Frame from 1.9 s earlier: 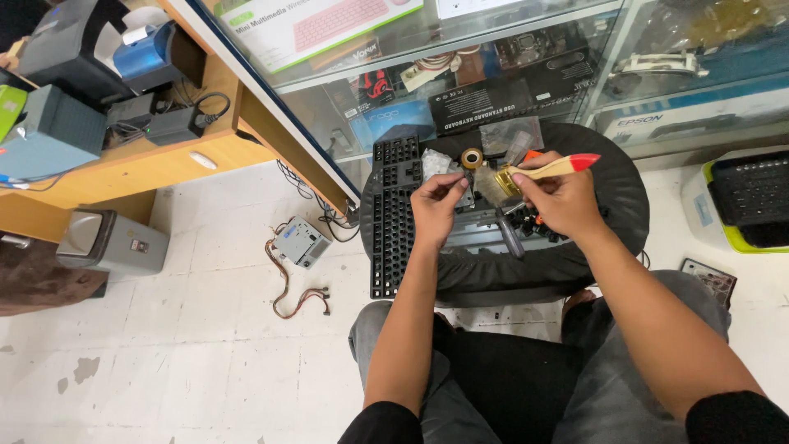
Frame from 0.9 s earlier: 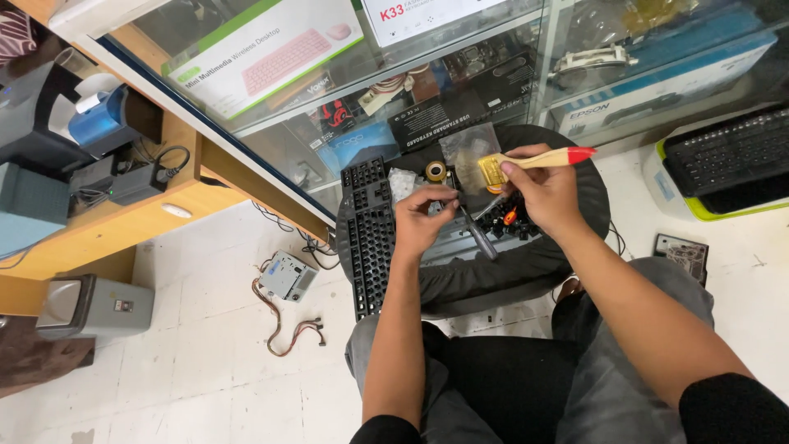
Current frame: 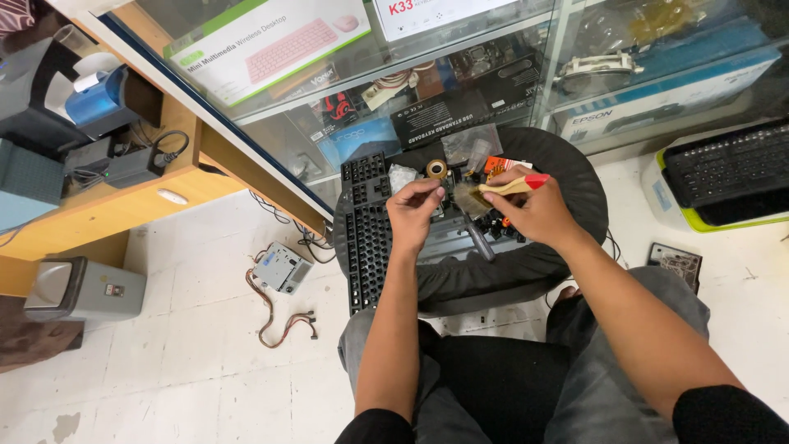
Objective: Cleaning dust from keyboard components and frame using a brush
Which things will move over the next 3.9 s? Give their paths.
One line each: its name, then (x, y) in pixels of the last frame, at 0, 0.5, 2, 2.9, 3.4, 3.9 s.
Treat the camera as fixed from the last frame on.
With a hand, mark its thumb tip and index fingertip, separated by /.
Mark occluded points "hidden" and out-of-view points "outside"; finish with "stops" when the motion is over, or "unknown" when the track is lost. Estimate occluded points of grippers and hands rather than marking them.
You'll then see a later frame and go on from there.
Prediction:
wooden paintbrush with red tip: (499, 191) (503, 182) (558, 140) (561, 145) (553, 145) (574, 146)
small black keycap: (443, 185) (438, 187) (425, 201) hidden hidden hidden
left hand: (441, 188)/(438, 182) (437, 190)/(433, 183) (429, 203)/(429, 195) (456, 209)/(448, 205) (443, 207)/(440, 193) (460, 204)/(457, 197)
right hand: (487, 194)/(489, 180) (489, 185)/(492, 172) (542, 132)/(547, 131) (543, 137)/(549, 136) (536, 138)/(540, 136) (557, 138)/(562, 136)

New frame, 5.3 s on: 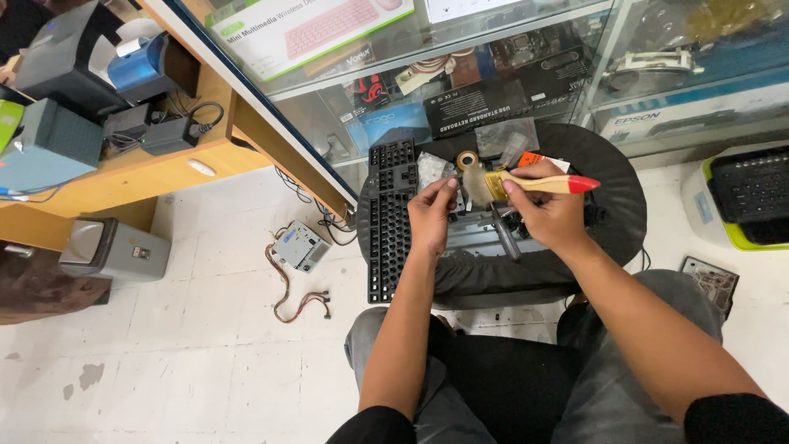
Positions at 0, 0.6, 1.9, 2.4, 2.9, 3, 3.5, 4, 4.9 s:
wooden paintbrush with red tip: (525, 185) (502, 188) (541, 173) (550, 179) (577, 173) (568, 173) (597, 152) (612, 146) (607, 145)
small black keycap: (455, 180) (445, 182) (462, 178) (487, 176) (500, 177) (502, 179) (507, 174) (489, 183) hidden
left hand: (452, 183)/(456, 180) (443, 185)/(452, 188) (460, 177)/(470, 185) (491, 176)/(491, 169) (501, 178)/(499, 168) (503, 182)/(501, 171) (505, 179)/(504, 168) (496, 184)/(482, 185) (487, 208)/(486, 202)
right hand: (509, 183)/(514, 171) (487, 187)/(491, 177) (519, 173)/(526, 160) (534, 177)/(539, 167) (557, 173)/(565, 161) (551, 171)/(558, 159) (579, 150)/(586, 144) (594, 141)/(600, 139) (590, 139)/(596, 137)

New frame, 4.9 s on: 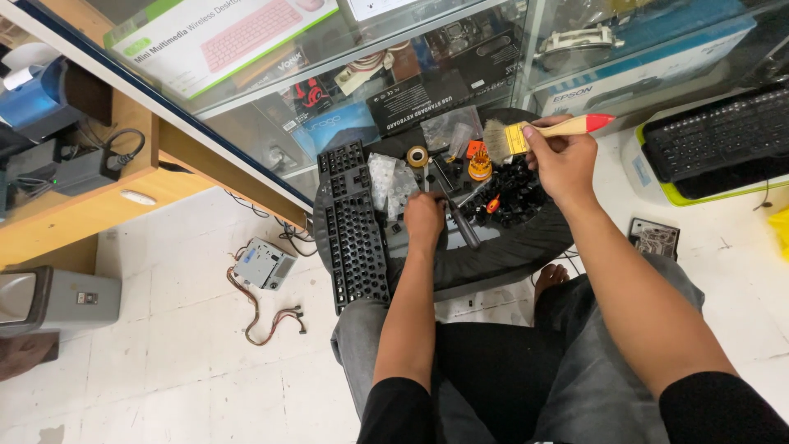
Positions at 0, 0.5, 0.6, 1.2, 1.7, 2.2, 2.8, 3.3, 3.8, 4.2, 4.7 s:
wooden paintbrush with red tip: (544, 132) (509, 159) (503, 167) (485, 160) (472, 168) (476, 156) (475, 166) (482, 170) (555, 134) (571, 128) (571, 127)
small black keycap: hidden (426, 171) (426, 174) (427, 182) (416, 189) (419, 192) (413, 186) (417, 178) hidden hidden hidden
left hand: (443, 203)/(442, 197) (425, 169)/(430, 171) (427, 173)/(433, 175) (423, 181)/(425, 175) (417, 190)/(417, 185) (416, 192)/(416, 186) (411, 189)/(415, 182) (417, 178)/(419, 171) (455, 186)/(450, 186) (441, 183)/(438, 184) (456, 192)/(452, 182)
right hand: (527, 128)/(533, 125) (492, 159)/(497, 150) (484, 167)/(489, 155) (473, 161)/(475, 148) (453, 173)/(457, 158) (459, 160)/(463, 147) (457, 172)/(459, 159) (463, 176)/(466, 161) (536, 128)/(543, 125) (553, 120)/(560, 118) (552, 119)/(559, 116)

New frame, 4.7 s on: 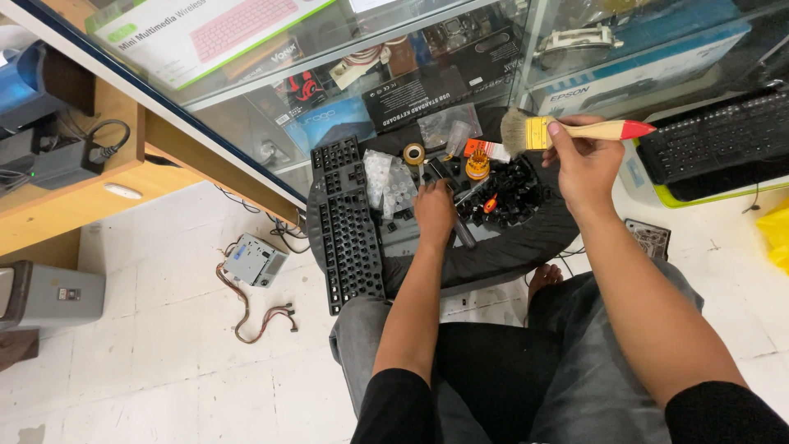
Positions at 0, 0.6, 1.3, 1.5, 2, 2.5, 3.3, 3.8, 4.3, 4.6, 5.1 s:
wooden paintbrush with red tip: (572, 131) (526, 155) (437, 237) (450, 219) (439, 225) (426, 249) (465, 178) (465, 181) (455, 186) (478, 174) (451, 196)
long black spacebar key: (441, 171) (434, 179) (416, 204) (406, 202) (406, 205) (409, 208) (416, 197) (415, 195) (412, 192) (412, 185) (402, 180)
left hand: (451, 193)/(448, 182) (405, 160)/(399, 154) (396, 178)/(393, 191) (385, 181)/(382, 196) (386, 181)/(381, 200) (388, 179)/(384, 196) (413, 182)/(408, 169) (410, 181)/(410, 177) (404, 179)/(408, 175) (403, 176)/(407, 175) (398, 173)/(406, 170)
right hand: (553, 122)/(560, 119) (508, 152)/(515, 146) (431, 246)/(430, 235) (435, 230)/(432, 219) (429, 234)/(426, 226) (427, 257)/(425, 247) (451, 184)/(452, 170) (448, 181)/(450, 169) (437, 191)/(442, 178) (457, 177)/(460, 162) (441, 202)/(440, 187)

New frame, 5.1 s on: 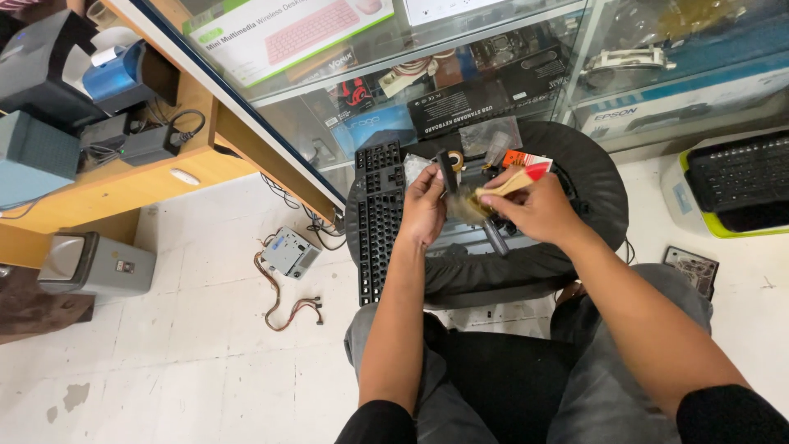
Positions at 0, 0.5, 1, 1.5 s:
wooden paintbrush with red tip: (496, 192) (518, 190) (529, 181) (543, 175)
long black spacebar key: (449, 176) (453, 178) (464, 179) (477, 197)
left hand: (445, 170)/(453, 168) (449, 170)/(457, 165) (462, 176)/(471, 170) (477, 183)/(483, 175)
right hand: (486, 198)/(486, 183) (502, 196)/(503, 184) (515, 187)/(518, 177) (530, 179)/(534, 173)

